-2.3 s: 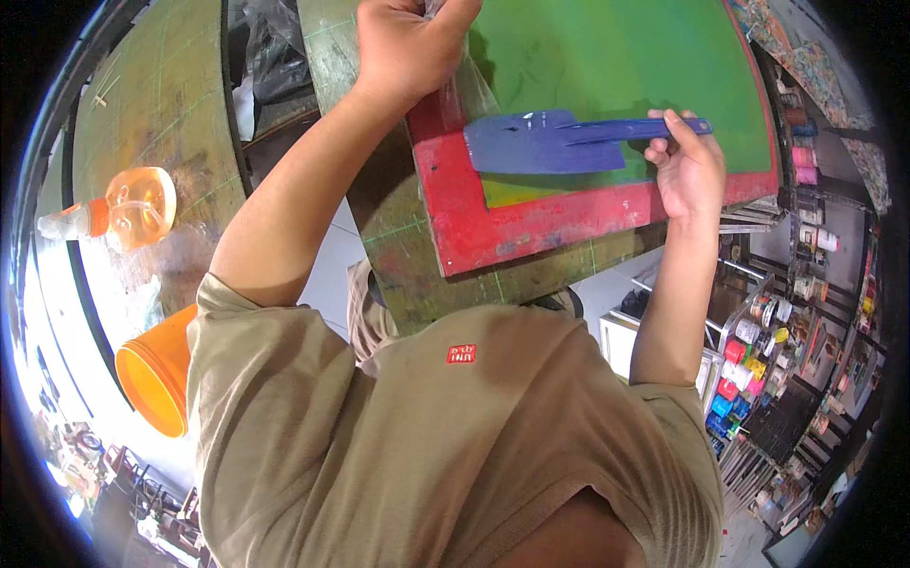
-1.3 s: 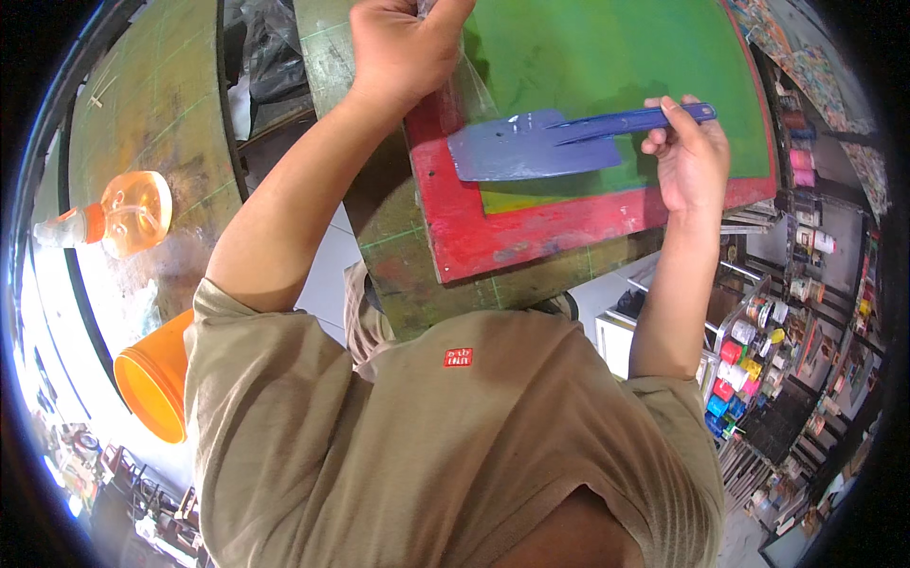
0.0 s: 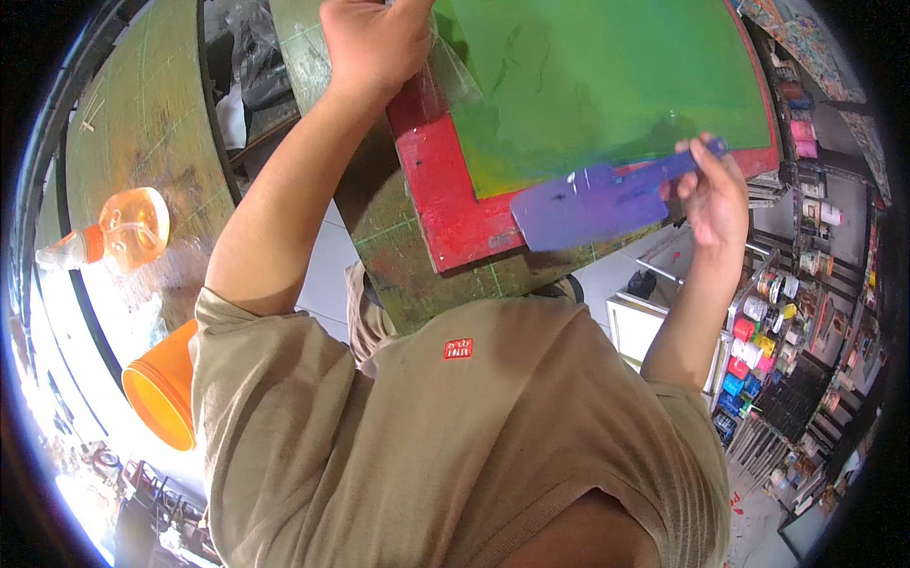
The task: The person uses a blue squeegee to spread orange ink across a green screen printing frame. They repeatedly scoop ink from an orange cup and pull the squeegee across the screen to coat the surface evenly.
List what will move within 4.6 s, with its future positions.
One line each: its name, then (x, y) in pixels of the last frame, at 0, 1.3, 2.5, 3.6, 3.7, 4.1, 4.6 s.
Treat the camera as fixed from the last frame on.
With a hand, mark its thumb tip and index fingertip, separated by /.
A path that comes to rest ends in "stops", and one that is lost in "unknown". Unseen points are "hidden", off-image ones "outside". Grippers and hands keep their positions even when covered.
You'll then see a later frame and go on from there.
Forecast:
blue plastic spatula: (623, 189) (684, 193) (651, 109) (641, 100) stops
clear plastic tape strip: (429, 64) outside outside (384, 91) (374, 105) (381, 64) (413, 47)
left hand: outside (462, 22)/outside outside (417, 135)/(404, 46) (391, 143)/(384, 58) (395, 80)/(411, 58) (448, 84)/(408, 71)
right hand: (697, 143)/(700, 134) (731, 243)/(728, 238) (727, 151)/(727, 147) (721, 144)/(719, 140) stops

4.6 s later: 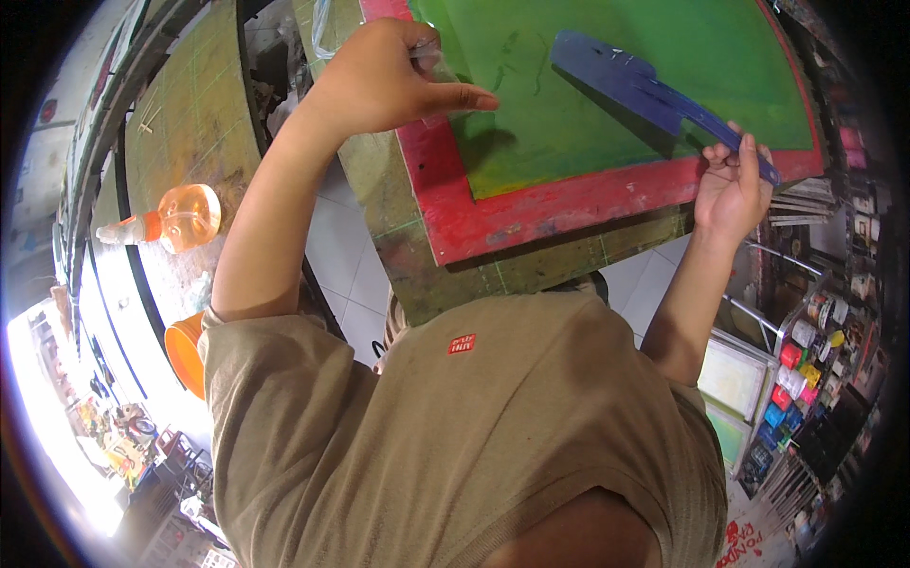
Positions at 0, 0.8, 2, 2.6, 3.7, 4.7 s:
blue plastic spatula: (663, 95) (660, 100) (579, 157) (574, 146) (584, 134) (626, 135)
clear plastic tape strip: (422, 61) (409, 106) (423, 108) (425, 91) (432, 82) (434, 89)
left hand: (457, 93)/(421, 83) (461, 74)/(424, 77) (466, 71)/(416, 75) (454, 84)/(416, 68) (472, 62)/(414, 46) (475, 75)/(414, 54)
right hand: (747, 139)/(751, 138) (747, 136)/(745, 140) (664, 118)/(677, 110) (658, 109)/(669, 103) (678, 114)/(688, 107) (698, 83)/(704, 79)

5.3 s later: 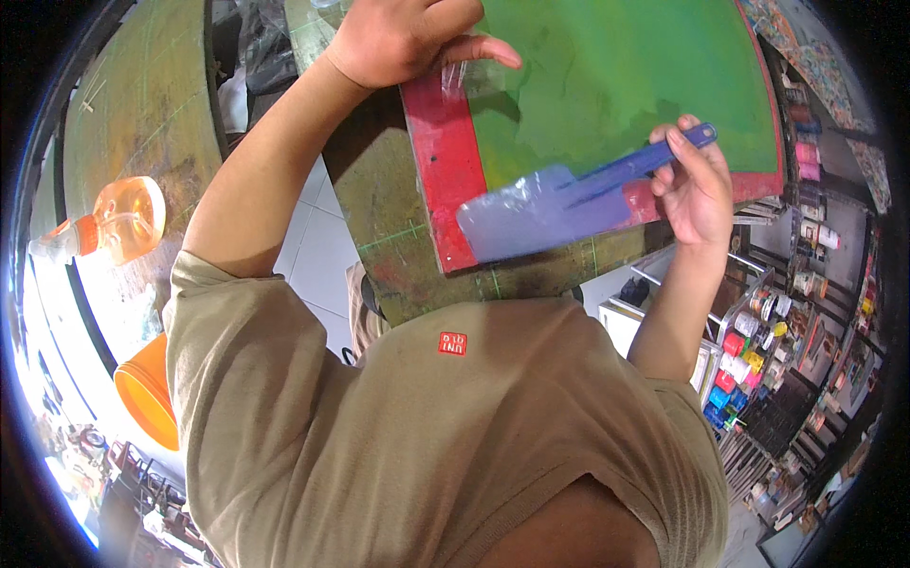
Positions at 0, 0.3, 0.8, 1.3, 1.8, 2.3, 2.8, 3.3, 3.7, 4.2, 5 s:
blue plastic spatula: (590, 189) (583, 137) (585, 133) (593, 133) (599, 128) (611, 130) (594, 133) (598, 135) (596, 135) (620, 192) (581, 322)
left hand: (499, 61)/(437, 26) (498, 58)/(442, 25) (501, 51)/(444, 24) (498, 52)/(439, 27) (496, 51)/(436, 27) (499, 45)/(442, 27) (500, 48)/(441, 26) (498, 44)/(437, 25) stops
right hand: (679, 134)/(681, 120) (680, 121)/(685, 112) (684, 125)/(690, 118) (692, 123)/(704, 122) (694, 113)/(707, 117) (701, 119)/(714, 116) (696, 122)/(710, 119) (697, 130)/(709, 129) (697, 132)/(711, 129) (734, 246)/(773, 222) (575, 437)/(640, 471)

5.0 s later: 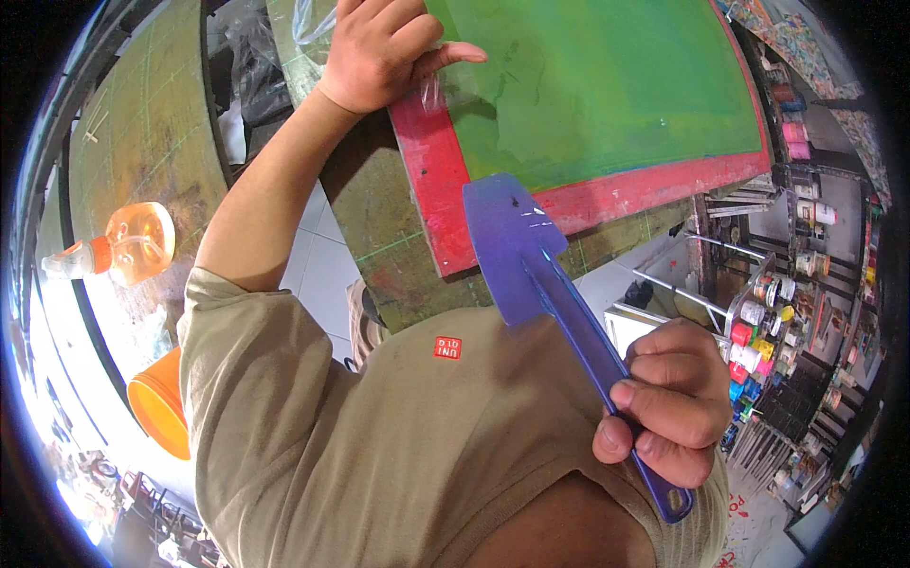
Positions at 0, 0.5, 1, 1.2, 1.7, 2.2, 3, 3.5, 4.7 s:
blue plastic spatula: (559, 305) (552, 260) (566, 222) (574, 237) (569, 229) (541, 235) (503, 247) (503, 247) (537, 239)
right hand: (566, 419)/(633, 445) (571, 339)/(639, 375) (589, 310)/(657, 328) (587, 314)/(655, 335) (576, 301)/(653, 313) (536, 323)/(626, 327) (488, 341)/(558, 352) (507, 363)/(559, 372) (559, 309)/(603, 277)

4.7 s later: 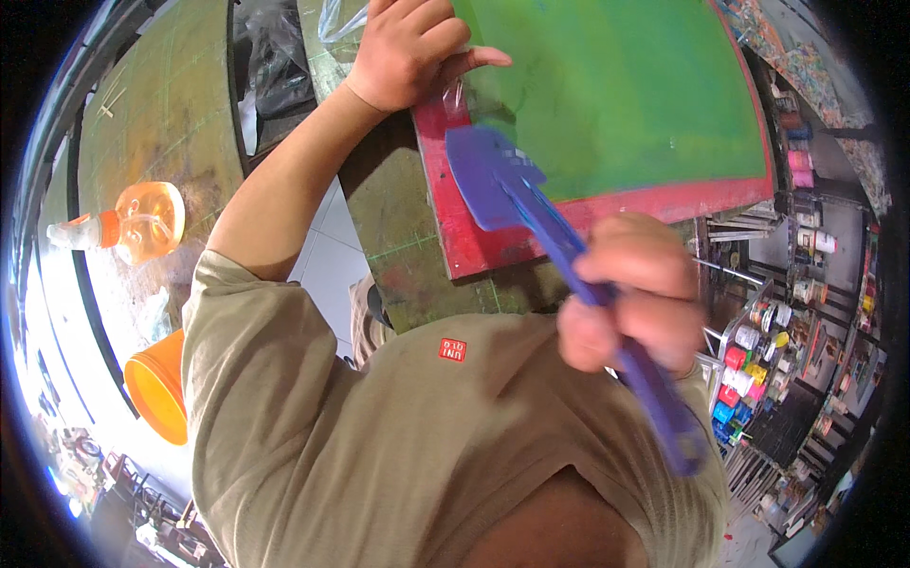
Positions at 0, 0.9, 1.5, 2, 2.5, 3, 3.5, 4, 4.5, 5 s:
blue plastic spatula: (557, 244) (622, 201) (612, 195) (610, 197) stops
clear plastic tape strip: (451, 88) (445, 73) (448, 51) (450, 43) (457, 26) (455, 11) outside outside outside outside
left hand: (491, 63)/(439, 49) (477, 50)/(439, 34) (487, 34)/(471, 15) (471, 23)/(455, 4) outside outside outside outside outside outside
right hand: (574, 311)/(616, 283) (695, 166)/(685, 146) (677, 149)/(672, 136) (673, 147)/(667, 134) (672, 148)/(667, 137) stops

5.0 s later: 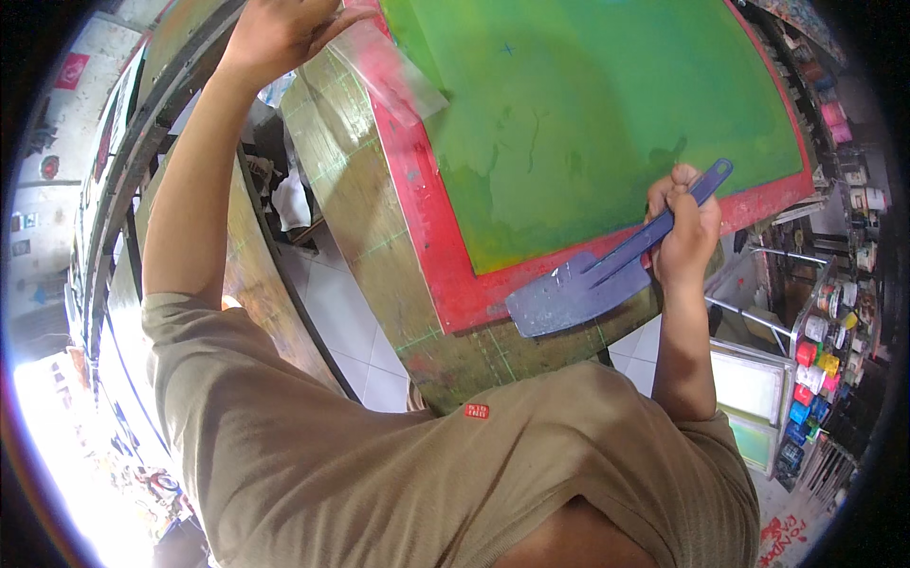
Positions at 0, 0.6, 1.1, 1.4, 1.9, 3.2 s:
blue plastic spatula: (623, 256) (623, 258) (631, 256) (632, 248) (588, 211) (410, 48)
clear plastic tape strip: (363, 50) (352, 31) (367, 39) (398, 51) (428, 74) (404, 59)
left hand: (357, 18)/(310, 24) outside outside (369, 8)/(339, 11) (384, 8)/(351, 18) (373, 22)/(359, 24)
right hand: (675, 186)/(669, 171) (675, 190)/(669, 172) (681, 182)/(677, 164) (693, 183)/(685, 162) (615, 125)/(598, 98) (365, 7)/(361, 5)

